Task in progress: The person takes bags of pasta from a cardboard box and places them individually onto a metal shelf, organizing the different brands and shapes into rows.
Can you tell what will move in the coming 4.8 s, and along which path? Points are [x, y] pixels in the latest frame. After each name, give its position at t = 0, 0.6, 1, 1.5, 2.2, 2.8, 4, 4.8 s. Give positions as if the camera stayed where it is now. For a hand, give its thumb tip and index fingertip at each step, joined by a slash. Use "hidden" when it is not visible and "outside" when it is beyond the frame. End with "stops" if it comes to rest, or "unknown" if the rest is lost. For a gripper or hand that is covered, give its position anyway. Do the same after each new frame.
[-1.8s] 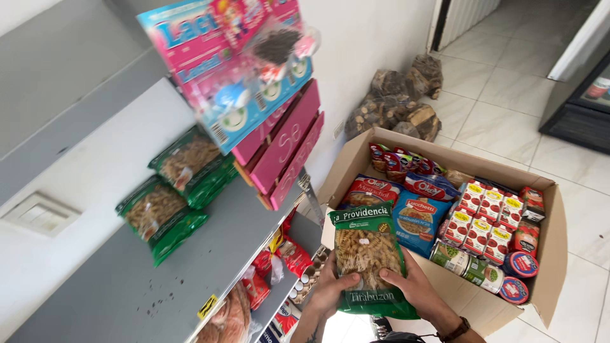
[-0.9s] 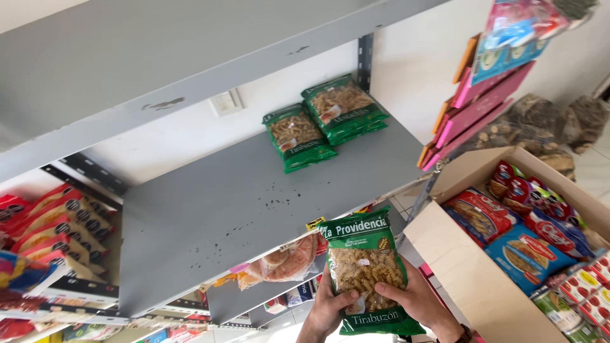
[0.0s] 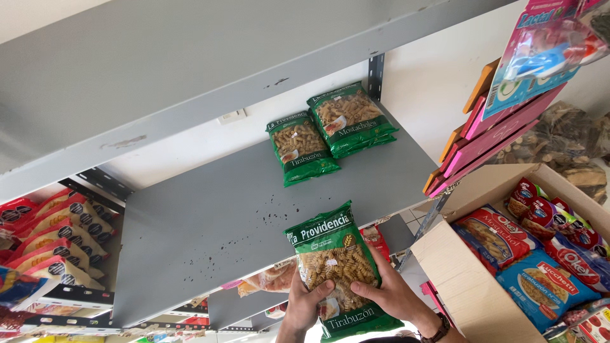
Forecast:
green La Providencia Tirabuzón pasta bag: [338, 272] [340, 242] [327, 204] [303, 152] [299, 147] [306, 145] [299, 143] [299, 143]
left hand: [334, 281]/[327, 259] [334, 245]/[323, 228] [314, 200]/[303, 190] [291, 141]/[285, 139] [282, 135]/[267, 131] [319, 125]/[301, 111] [356, 256]/[358, 254] [400, 340]/[410, 334]
right hand: [354, 282]/[364, 241] [371, 266]/[373, 228] [377, 259]/[377, 226] [375, 278]/[365, 262] [381, 276]/[371, 260] [384, 280]/[374, 263] [370, 312]/[358, 299] outside

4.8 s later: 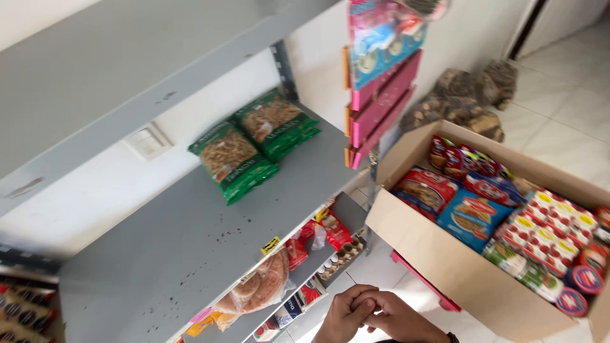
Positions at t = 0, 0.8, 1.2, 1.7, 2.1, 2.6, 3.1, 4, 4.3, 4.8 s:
blue Lucchetti pasta bag: [474, 219] [474, 219] [474, 219] [474, 219] [474, 219] [471, 216] [476, 216] [475, 194] [473, 202] [453, 232]
left hand: [371, 301]/[378, 293] [441, 303]/[446, 303] [488, 285]/[491, 286] [478, 233]/[479, 234] [468, 217]/[448, 207] [471, 216]/[446, 205] [473, 209]/[455, 207] [463, 192]/[456, 180] [454, 201]/[448, 183] [432, 237]/[423, 210]
right hand: [363, 316]/[349, 314] [432, 317]/[420, 307] [469, 293]/[457, 281] [479, 261]/[474, 246] [487, 239]/[482, 232] [491, 236]/[485, 229] [491, 237]/[486, 230] [488, 236]/[481, 230] [490, 224]/[493, 226] [464, 242]/[466, 225]

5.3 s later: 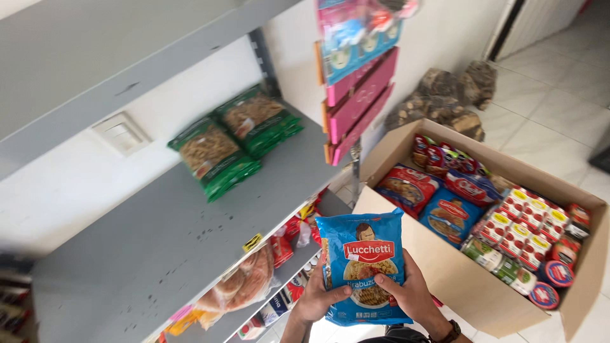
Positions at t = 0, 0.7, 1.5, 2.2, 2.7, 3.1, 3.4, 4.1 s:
blue Lucchetti pasta bag: [366, 267] [285, 296] [179, 259] [175, 194] [166, 197] [167, 195] [166, 196] [157, 202]
left hand: [353, 287]/[349, 247] [281, 313]/[265, 273] [176, 264]/[161, 244] [172, 190]/[165, 184] [204, 186]/[185, 172] [201, 184]/[184, 170] [203, 185]/[185, 171] [254, 269]/[257, 253]
right hand: [376, 273]/[381, 248] [308, 286]/[307, 255] [279, 284]/[276, 256] [309, 284]/[306, 259] [304, 287]/[302, 262] [307, 289]/[305, 263] [303, 289]/[301, 267] [309, 301]/[301, 281]

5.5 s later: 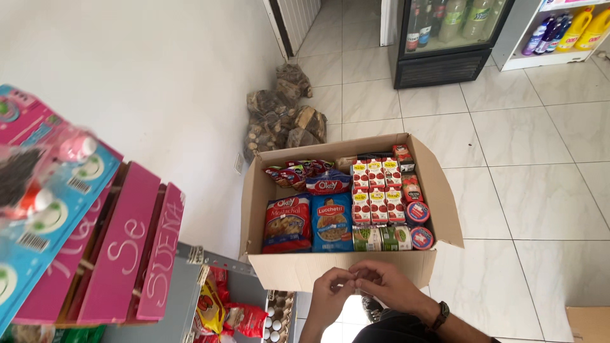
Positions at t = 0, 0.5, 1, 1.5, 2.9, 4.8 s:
blue Lucchetti pasta bag: [332, 223] [332, 223] [335, 225] [322, 224] outside outside
left hand: [355, 279]/[354, 277] [337, 231]/[324, 231] [337, 226]/[320, 231] [321, 233]/[318, 229] outside outside
right hand: [354, 283]/[347, 278] [360, 262]/[355, 257] [364, 260]/[359, 255] [356, 255]/[350, 248] outside unknown

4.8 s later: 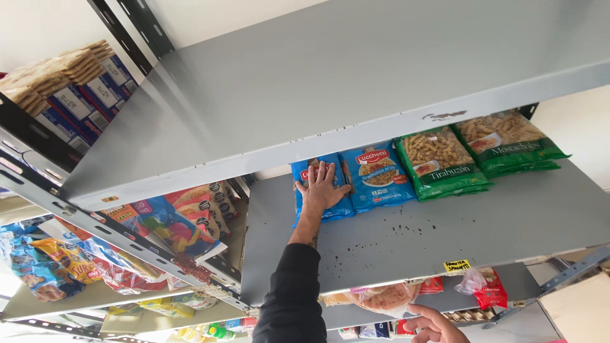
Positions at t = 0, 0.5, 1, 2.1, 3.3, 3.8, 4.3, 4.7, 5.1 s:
blue Lucchetti pasta bag: outside outside outside outside outside outside outside [501, 330] [399, 238]
left hand: [351, 184]/[333, 163] [412, 226]/[407, 207] outside outside outside outside outside/[569, 313] [496, 337]/[473, 292] [390, 237]/[374, 219]

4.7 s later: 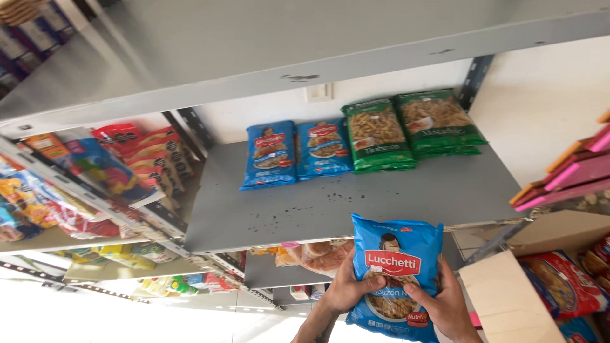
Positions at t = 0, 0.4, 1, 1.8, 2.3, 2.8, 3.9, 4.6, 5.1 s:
blue Lucchetti pasta bag: [394, 278] [327, 201] [321, 143] [325, 150] [323, 142] [321, 143] hidden hidden hidden
blue Lucchetti pasta bag: [579, 333] [579, 333] [579, 333] [579, 333] [579, 333] [579, 333] [579, 333] [579, 333] outside
left hand: [384, 281]/[382, 250] [319, 199]/[313, 185] [310, 129]/[308, 128] [350, 136]/[341, 123] [355, 137]/[339, 115] [395, 287]/[409, 281] outside outside/[554, 333] outside/[556, 341]
right hand: [408, 282]/[418, 253] [387, 278]/[393, 249] [397, 292]/[397, 272] [379, 301]/[389, 275] [389, 307]/[395, 282] [386, 316]/[386, 299] outside outside outside

